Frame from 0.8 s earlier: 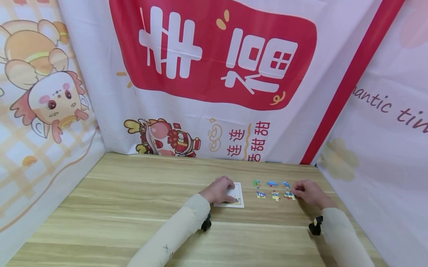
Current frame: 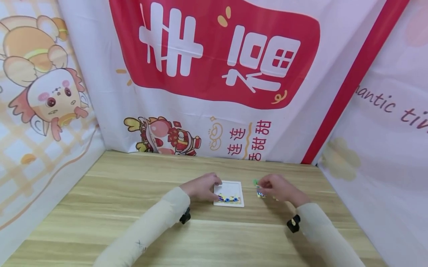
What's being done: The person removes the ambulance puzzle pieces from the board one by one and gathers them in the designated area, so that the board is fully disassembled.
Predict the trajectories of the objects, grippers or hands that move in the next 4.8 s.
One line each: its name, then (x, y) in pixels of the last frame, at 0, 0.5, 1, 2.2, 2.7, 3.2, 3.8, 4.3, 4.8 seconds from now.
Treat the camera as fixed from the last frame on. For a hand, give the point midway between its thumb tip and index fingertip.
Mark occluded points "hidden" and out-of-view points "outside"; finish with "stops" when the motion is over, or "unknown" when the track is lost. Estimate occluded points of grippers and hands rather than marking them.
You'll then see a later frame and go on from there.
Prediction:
yellow corner puzzle piece with dark blue stripe: (221, 199) (221, 199) (220, 198) (220, 192) (257, 194) (267, 209) stops
right hand: (256, 188) (225, 192) (221, 196) (219, 189) (252, 189) (264, 202) (258, 201) (236, 195) (229, 199)

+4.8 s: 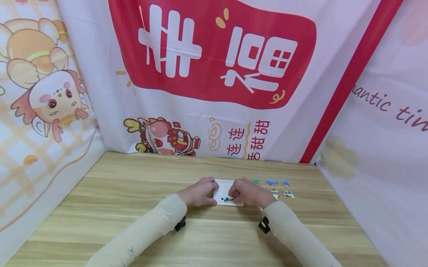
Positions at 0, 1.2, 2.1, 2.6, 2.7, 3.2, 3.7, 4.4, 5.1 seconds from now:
yellow edge puzzle piece with blue wheel: (227, 200) (227, 198) (267, 200) (279, 206) stops
yellow corner puzzle piece with blue wheel: (236, 199) (236, 199) (236, 199) (236, 199) (236, 199) (236, 199) (236, 199) (236, 198) (246, 192)
right hand: (229, 199) (228, 195) (267, 196) (279, 203) (279, 203) (270, 199) (239, 194) (233, 195) (245, 188)

